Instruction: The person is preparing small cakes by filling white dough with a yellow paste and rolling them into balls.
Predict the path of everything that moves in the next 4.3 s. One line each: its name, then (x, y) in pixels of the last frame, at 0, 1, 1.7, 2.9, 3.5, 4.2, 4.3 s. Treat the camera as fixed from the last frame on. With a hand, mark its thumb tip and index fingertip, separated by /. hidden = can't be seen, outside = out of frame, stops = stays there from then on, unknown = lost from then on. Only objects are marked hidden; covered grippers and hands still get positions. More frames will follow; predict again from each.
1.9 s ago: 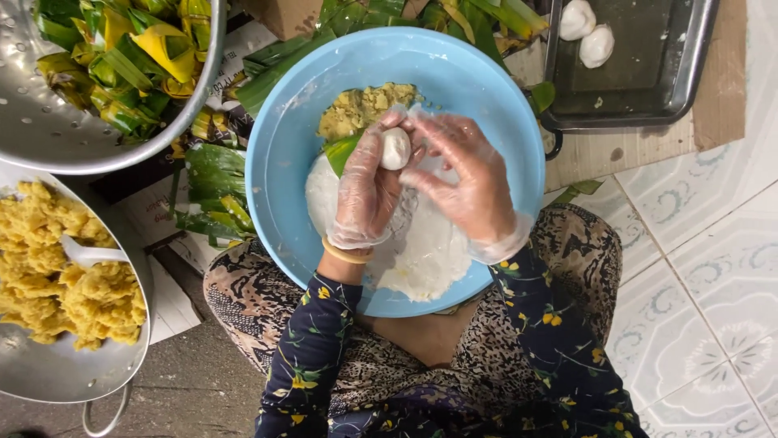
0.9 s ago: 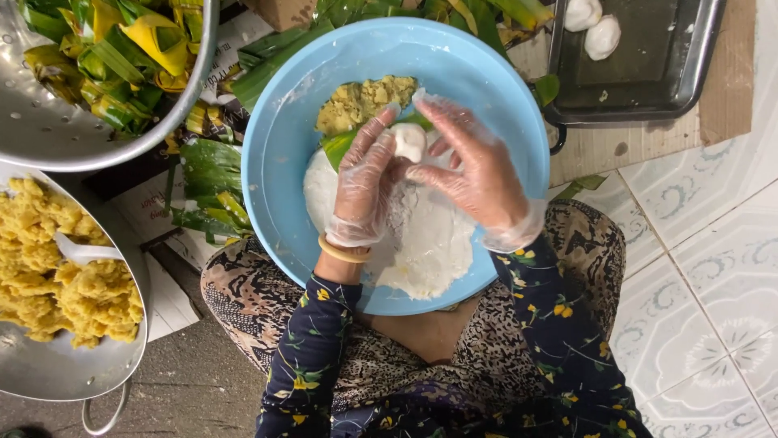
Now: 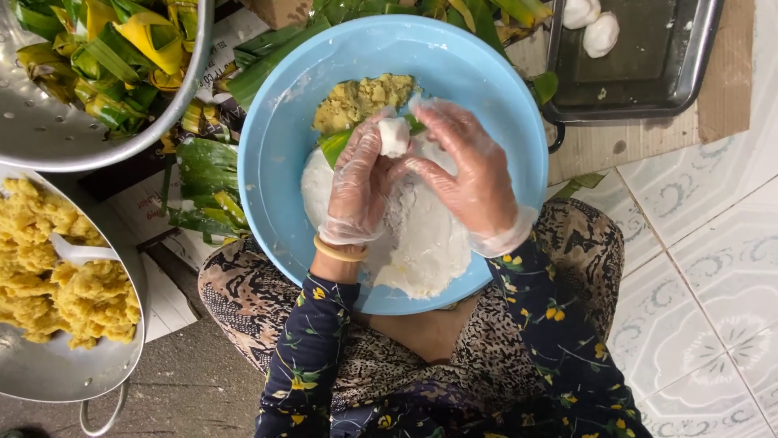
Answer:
white dough ball: (394, 136) (409, 142) hidden outside stops
folded green banana leaf strip: (340, 145) (340, 145) (340, 145) (340, 145) (374, 132) (386, 149) (390, 155)
left hand: (375, 131)/(385, 115) (390, 139)/(397, 115) (378, 162)/(375, 100) (355, 122)/(365, 100) (359, 162)/(342, 124) (364, 154)/(349, 155) (364, 157)/(349, 156)
right hand: (405, 156)/(408, 109) (413, 149)/(416, 136) (427, 147)/(407, 124) (584, 77)/(584, 70) (408, 143)/(400, 106) (395, 166)/(406, 137) (391, 174)/(398, 137)

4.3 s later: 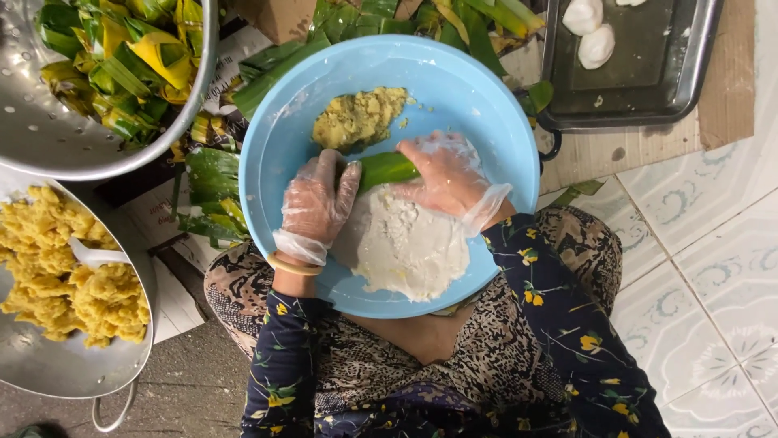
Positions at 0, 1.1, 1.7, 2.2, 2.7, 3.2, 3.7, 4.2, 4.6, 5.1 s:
folded green banana leaf strip: (384, 168) (377, 164) (408, 150) (394, 144) (395, 140) (391, 140) (398, 152) (401, 164) (365, 170) (365, 170)
left hand: (359, 170)/(345, 169) (370, 195)/(371, 142) (389, 170)/(384, 153) (381, 172)/(381, 130) (379, 144)/(377, 136) (375, 146)/(380, 126) (380, 149)/(385, 134) (388, 170)/(390, 160) (390, 172)/(398, 157) (385, 171)/(404, 150)
right hand: (387, 186)/(394, 149) (413, 150)/(400, 141) (445, 181)/(439, 176) (418, 132)/(419, 135) (411, 163)/(406, 155) (392, 179)/(396, 160) (388, 203)/(382, 178) (398, 208)/(398, 208) (419, 210)/(411, 175) (400, 204)/(393, 179)

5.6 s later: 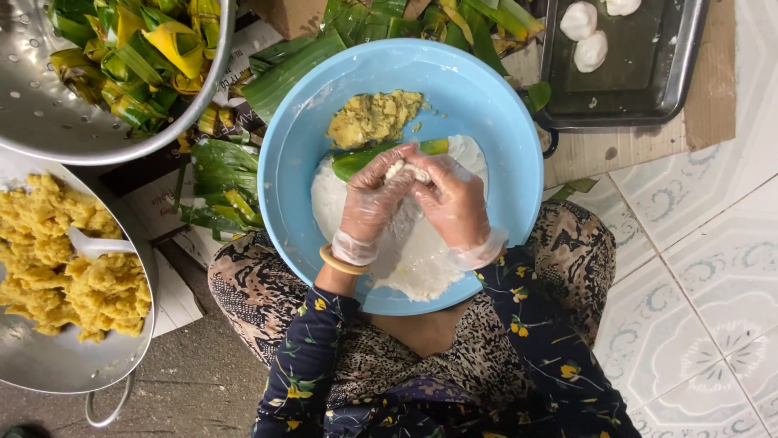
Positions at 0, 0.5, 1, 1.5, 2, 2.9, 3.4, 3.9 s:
white dough ball: (406, 172) (361, 142) (350, 124) (337, 118) (344, 110) (363, 109) (369, 160) (381, 170)
pinch of yellow paste: hidden hidden hidden hidden (397, 87) (369, 102) (371, 163) hidden
left hand: (415, 171)/(410, 144) (358, 130)/(361, 115) (350, 115)/(354, 87) (323, 102)/(325, 79) (325, 99)/(329, 69) (355, 114)/(345, 63) (334, 173)/(344, 112) (354, 159)/(354, 134)
right hand: (409, 183)/(407, 161) (413, 220)/(402, 213) (417, 85)/(415, 54) (379, 101)/(373, 88) (392, 101)/(383, 82) (378, 132)/(379, 108) (371, 160)/(382, 126) (385, 178)/(389, 166)

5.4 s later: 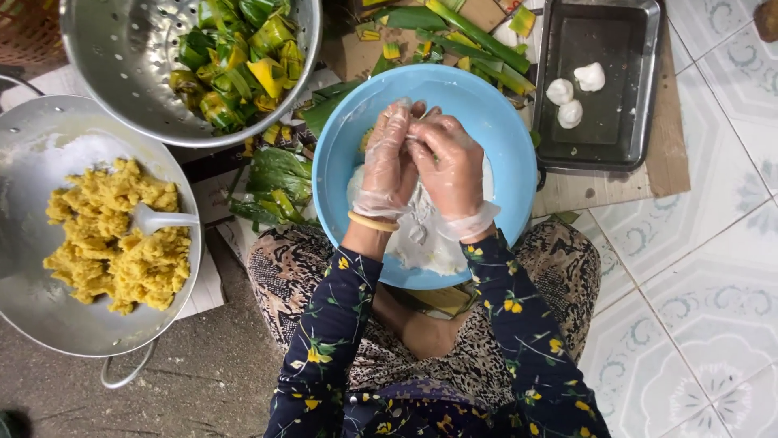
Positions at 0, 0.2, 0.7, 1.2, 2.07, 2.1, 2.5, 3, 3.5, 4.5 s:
white dough ball: hidden (405, 133) (413, 146) (412, 154) (409, 167) (408, 170) (427, 165) (533, 142) (399, 153) hidden
left hand: (397, 110)/(408, 104) (382, 106)/(397, 104) (383, 115)/(419, 101) (397, 115)/(385, 82) (382, 129)/(411, 109) (386, 130)/(412, 110) (408, 131)/(421, 100) (358, 132)/(385, 115) (383, 148)/(396, 131) (361, 138)/(378, 115)
right hand: (407, 137)/(407, 129) (425, 147)/(426, 134) (426, 165)/(433, 131) (445, 149)/(424, 113) (418, 166)/(409, 136) (415, 172)/(407, 144) (411, 182)/(415, 147) (540, 123)/(538, 113) (411, 167)/(412, 138) (483, 159)/(476, 132)

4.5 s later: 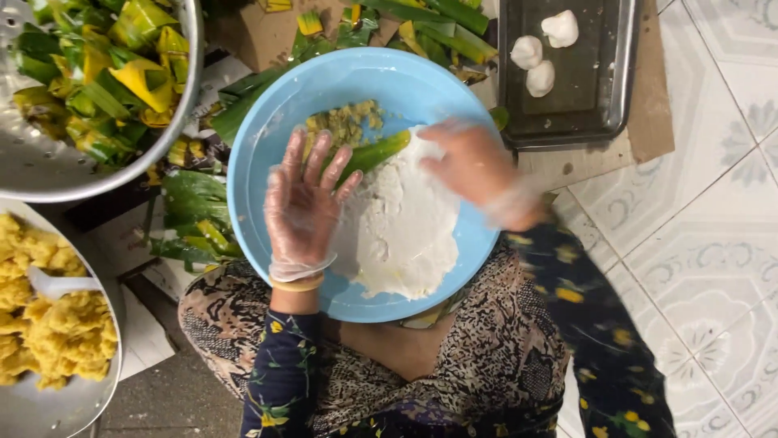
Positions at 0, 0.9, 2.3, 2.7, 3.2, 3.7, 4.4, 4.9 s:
white dough ball: hidden (403, 158) (353, 163) (346, 162) (356, 162) (298, 160) (327, 165) (347, 168)
folded green banana leaf strip: (372, 153) (378, 153) (331, 174) stops
left hand: (282, 170)/(299, 132) (365, 168)/(366, 143) (354, 167)/(346, 137) (347, 162)/(339, 138) (356, 167)/(346, 141) (294, 157)/(282, 136) (331, 162)/(314, 135) (345, 164)/(339, 148)
right hand: (437, 156)/(424, 127) (412, 167)/(409, 153) (383, 174)/(391, 150) (390, 201)/(383, 188) (359, 174)/(372, 151) (387, 189)/(378, 184) (404, 190)/(401, 152) (384, 194)/(375, 179)

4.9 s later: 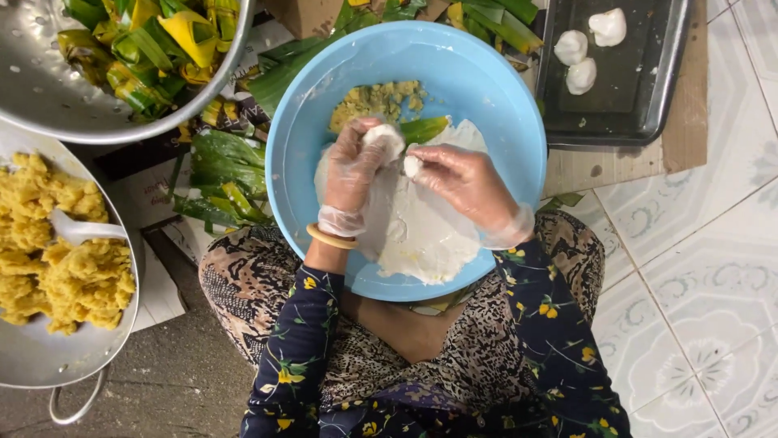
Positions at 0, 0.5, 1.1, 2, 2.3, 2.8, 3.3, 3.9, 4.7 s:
white dough ball: (383, 144) (389, 143) (344, 133) (343, 136) (343, 134) (358, 130) (360, 126) (369, 126) (368, 158)
pinch of yellow paste: hidden hidden hidden hidden hidden (417, 101) (369, 129) (377, 134) hidden
left hand: (381, 139)/(376, 122) (399, 147)/(384, 121) (344, 132)/(330, 105) (336, 131)/(324, 107) (338, 130)/(325, 105) (360, 134)/(343, 102) (356, 132)/(342, 95) (370, 139)/(365, 113) (350, 135)/(364, 113)
right hand: (418, 173)/(410, 158) (400, 166)/(402, 153) (422, 133)/(414, 111) (401, 108)/(397, 100) (389, 109)/(388, 103) (422, 107)/(421, 94) (372, 139)/(370, 111) (372, 149)/(381, 123) (372, 156)/(367, 140)

